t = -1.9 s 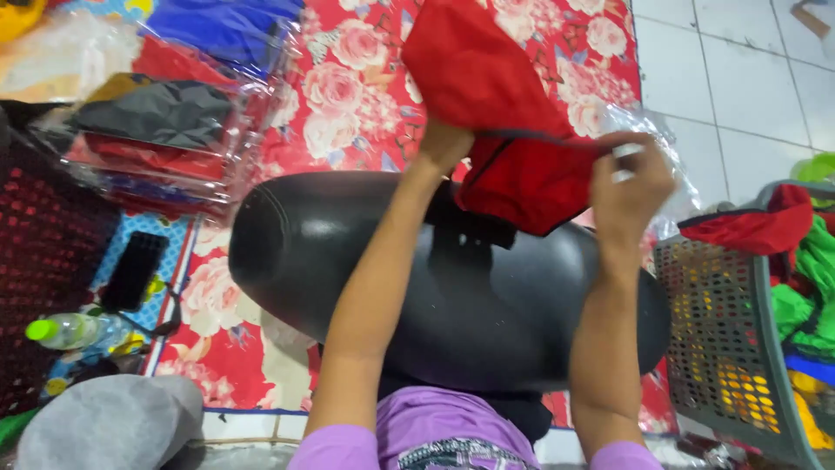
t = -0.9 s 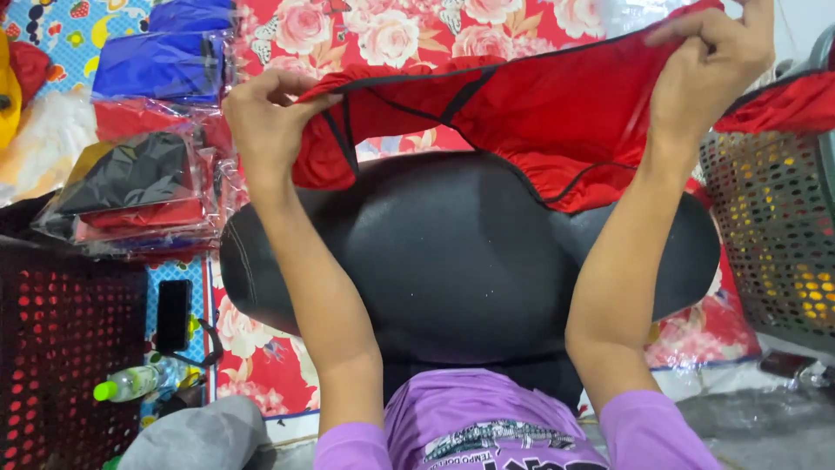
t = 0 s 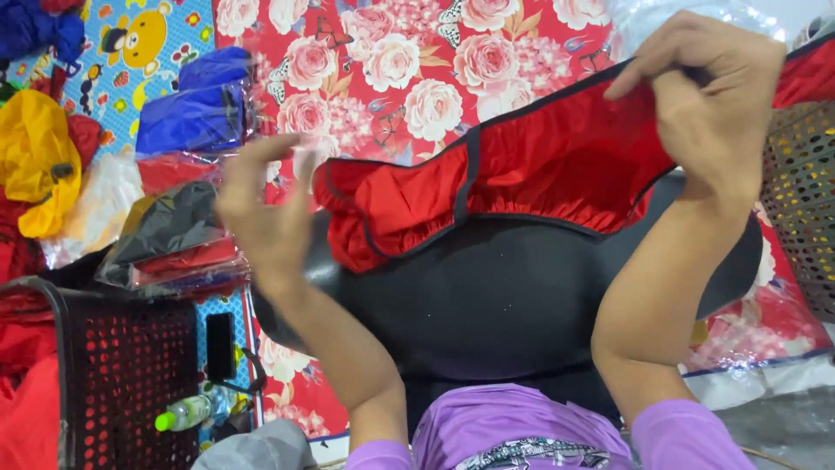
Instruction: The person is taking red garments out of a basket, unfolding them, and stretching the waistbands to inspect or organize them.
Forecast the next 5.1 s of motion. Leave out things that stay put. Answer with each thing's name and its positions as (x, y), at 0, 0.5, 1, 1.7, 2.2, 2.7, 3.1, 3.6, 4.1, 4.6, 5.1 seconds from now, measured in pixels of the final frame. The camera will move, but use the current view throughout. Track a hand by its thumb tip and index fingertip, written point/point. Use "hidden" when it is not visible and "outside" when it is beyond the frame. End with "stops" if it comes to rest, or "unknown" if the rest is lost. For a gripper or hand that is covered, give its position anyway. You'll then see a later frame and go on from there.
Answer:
red fabric cover with black elastic trim: (502, 170) (579, 190) (560, 202) (447, 218) (455, 215) (475, 214) (477, 212) (490, 214) (483, 217) (473, 205) (475, 209)
left hand: (310, 148)/(295, 139) (508, 172)/(518, 129) (489, 190)/(476, 169) (398, 122)/(383, 124) (393, 133)/(391, 128) (403, 151)/(400, 121) (410, 149)/(412, 120) (416, 165)/(411, 139) (408, 184)/(412, 153) (364, 126)/(386, 160) (407, 152)/(402, 133)
right hand: (670, 98)/(612, 82) (726, 170)/(667, 173) (665, 108)/(686, 138) (415, 145)/(392, 126) (405, 142)/(401, 138) (401, 136)/(406, 138) (407, 127)/(430, 135) (396, 167)/(419, 150) (413, 167)/(420, 159) (416, 151)/(404, 146) (421, 128)/(413, 121)

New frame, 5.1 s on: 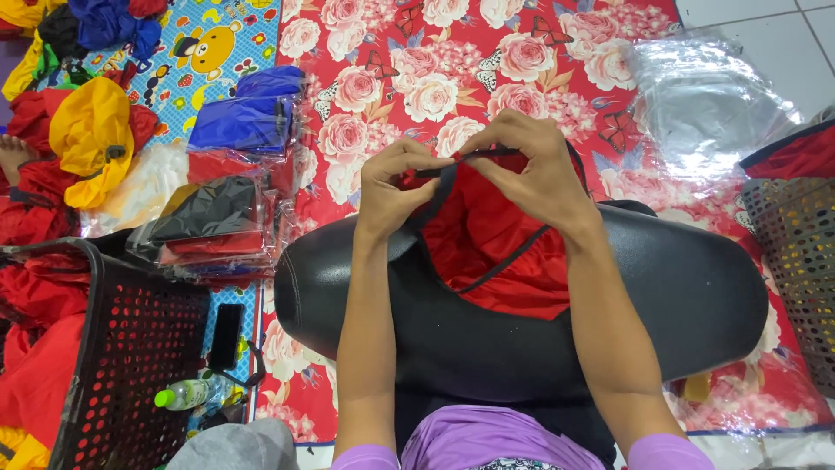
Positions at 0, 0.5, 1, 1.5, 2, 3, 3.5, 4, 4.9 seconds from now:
red fabric cover with black elastic trim: (502, 235) (497, 237) (499, 242) (494, 236) (502, 218) (485, 214) (479, 214) (483, 213) (506, 217)
left hand: (448, 178)/(446, 161) (410, 144)/(408, 156) (450, 167)/(444, 146) (416, 144)/(417, 140) (419, 148)/(423, 146) (411, 143)/(400, 136) (402, 141)/(394, 135) (380, 159)/(381, 166) (418, 147)/(427, 150)
right hand: (465, 158)/(460, 151) (466, 142)/(472, 157) (461, 149)/(466, 160) (461, 162)/(465, 156) (513, 114)/(510, 128) (518, 119)/(518, 116) (525, 117)/(518, 117) (567, 109)/(556, 119) (542, 127)/(534, 138)

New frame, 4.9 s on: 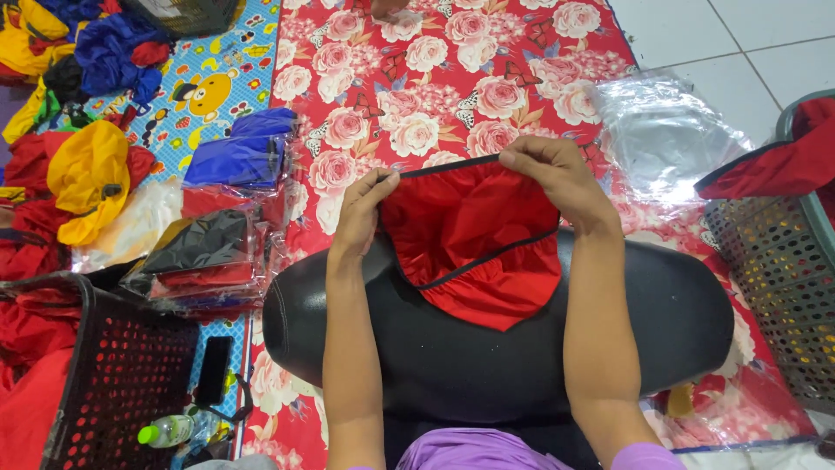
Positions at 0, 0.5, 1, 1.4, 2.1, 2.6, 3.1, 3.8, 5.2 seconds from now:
red fabric cover with black elastic trim: (476, 238) (480, 239) (465, 248) (454, 246) (465, 217) (476, 236) (480, 237) (475, 224) (461, 194)
left hand: (394, 176)/(403, 179) (417, 179)/(411, 168) (424, 200)/(413, 170) (391, 175)/(391, 171) (363, 172)/(368, 171) (422, 176)/(421, 171) (416, 178)/(421, 190) (399, 182)/(414, 177) (371, 178)/(376, 178)
right hand: (502, 156)/(495, 165) (482, 175)/(485, 160) (451, 165)/(456, 175) (441, 168)/(443, 177) (546, 114)/(542, 125) (495, 162)/(491, 155) (516, 166)/(518, 185) (495, 150)/(491, 144) (525, 122)/(523, 128)

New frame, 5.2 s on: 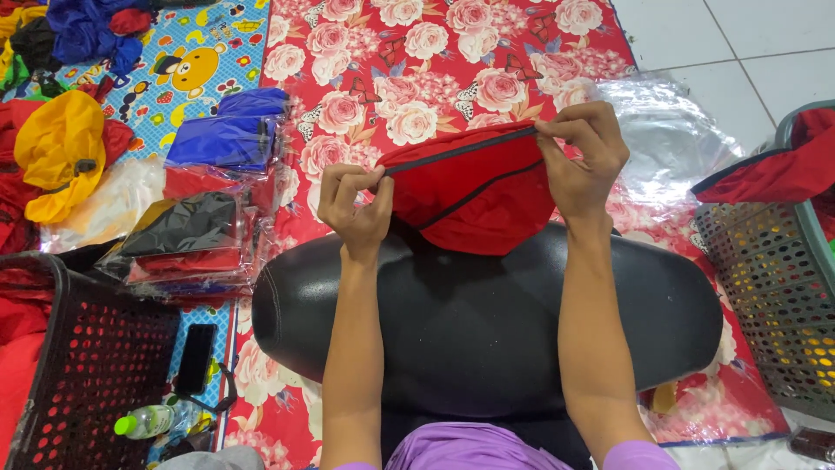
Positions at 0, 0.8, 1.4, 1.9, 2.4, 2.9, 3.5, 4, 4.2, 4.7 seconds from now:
red fabric cover with black elastic trim: (470, 189) (472, 210) (482, 199) (481, 191) (462, 195) (458, 181) (449, 177) (442, 168) (450, 164) (457, 183)
left hand: (376, 168)/(382, 168) (418, 173)/(420, 187) (412, 162)/(415, 176) (400, 169)/(414, 161) (432, 173)/(433, 172) (400, 168)/(402, 168) (390, 165)/(392, 169) (363, 168)/(364, 170) (362, 170)/(363, 172) (419, 173)/(412, 160)
right hand: (539, 118)/(538, 124) (502, 175)/(501, 192) (531, 157)/(531, 171) (511, 143)/(510, 140) (466, 157)/(470, 156) (498, 130)/(489, 134) (496, 128)/(498, 129) (517, 117)/(513, 124) (542, 114)/(536, 118) (500, 135)/(497, 122)

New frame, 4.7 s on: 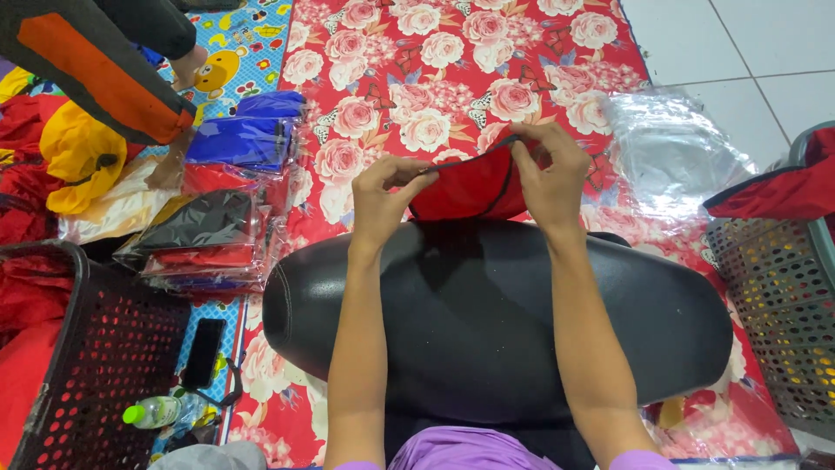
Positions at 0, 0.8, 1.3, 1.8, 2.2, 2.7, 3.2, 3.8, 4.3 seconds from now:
red fabric cover with black elastic trim: (470, 187) (462, 187) (471, 186) (466, 187) (459, 194) (461, 173) (454, 161) (467, 165) (473, 192)
left hand: (433, 175)/(427, 162) (407, 162)/(412, 175) (423, 166)/(425, 171) (409, 166)/(422, 154) (455, 190)/(450, 161) (402, 166)/(407, 159) (370, 167)/(372, 156) (390, 167)/(395, 160) (483, 218)/(469, 175)
right hand: (514, 141)/(511, 128) (514, 153)/(511, 163) (523, 148)/(520, 163) (508, 159)/(506, 147) (486, 168)/(480, 172) (516, 139)/(507, 146) (518, 128)/(515, 139) (532, 131)/(527, 138) (502, 159)/(504, 161)

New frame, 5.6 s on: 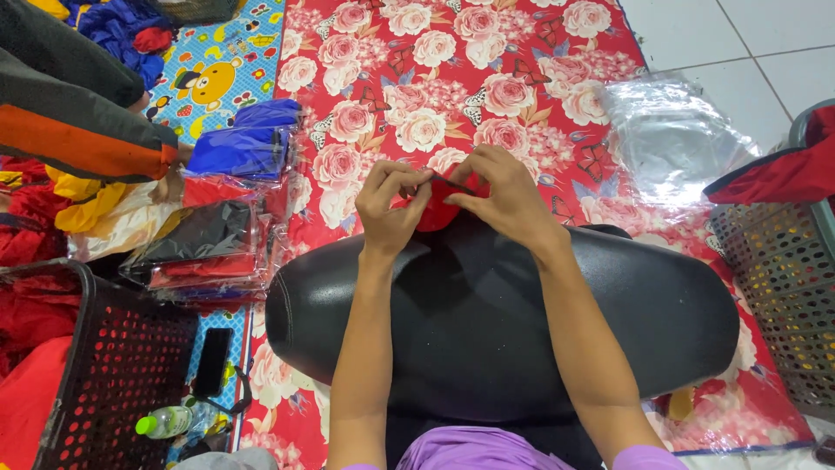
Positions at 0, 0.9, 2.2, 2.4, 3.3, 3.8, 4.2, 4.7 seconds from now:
red fabric cover with black elastic trim: (441, 205) (450, 188) (472, 220) (471, 216) (496, 221) (495, 227) (496, 224) (491, 218)
left hand: (424, 174)/(430, 172) (393, 168)/(398, 171) (369, 179)/(371, 182) (382, 174)/(389, 176) (432, 185)/(431, 177) (423, 179)/(432, 184) (438, 193)/(434, 176) (436, 197)/(440, 160)
right hand: (448, 197)/(455, 181) (505, 144)/(498, 148) (487, 156)/(481, 155) (497, 140)/(495, 145) (520, 146)/(527, 136) (539, 153)/(541, 181) (516, 174)/(515, 169) (487, 161)/(485, 156)

